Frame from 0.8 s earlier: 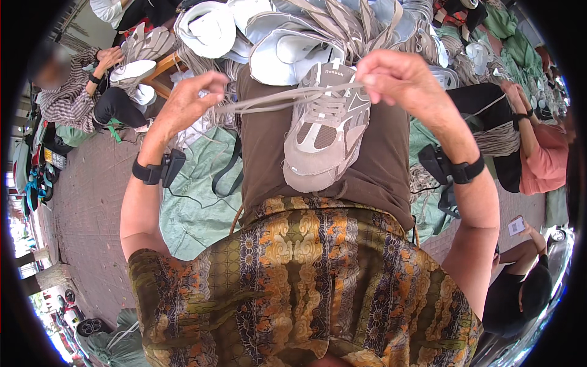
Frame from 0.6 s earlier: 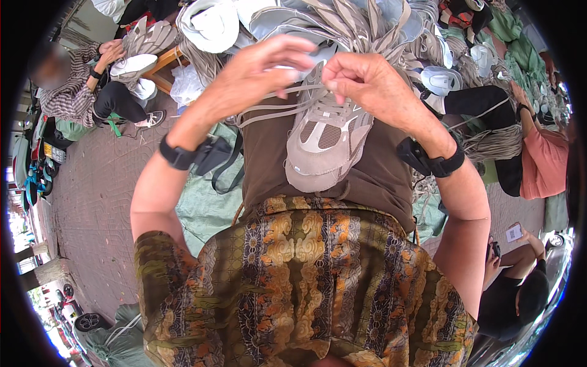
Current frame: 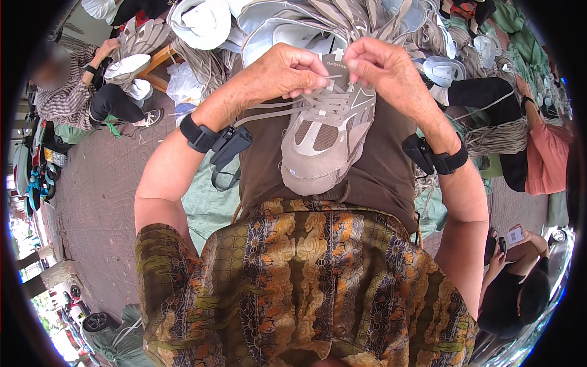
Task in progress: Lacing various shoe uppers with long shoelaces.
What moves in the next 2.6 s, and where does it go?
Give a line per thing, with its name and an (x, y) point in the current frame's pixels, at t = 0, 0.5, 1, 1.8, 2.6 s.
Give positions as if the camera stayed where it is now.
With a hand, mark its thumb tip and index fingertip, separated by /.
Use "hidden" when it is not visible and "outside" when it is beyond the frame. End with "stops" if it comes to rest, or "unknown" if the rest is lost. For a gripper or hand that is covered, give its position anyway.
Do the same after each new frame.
left hand: (326, 81)/(328, 85) (318, 78)/(313, 80) (316, 82)/(310, 86) (317, 81)/(312, 80) (327, 83)/(329, 86)
right hand: (348, 68)/(343, 67) (336, 56)/(343, 63) (333, 59)/(340, 64) (350, 75)/(348, 57) (356, 89)/(348, 80)

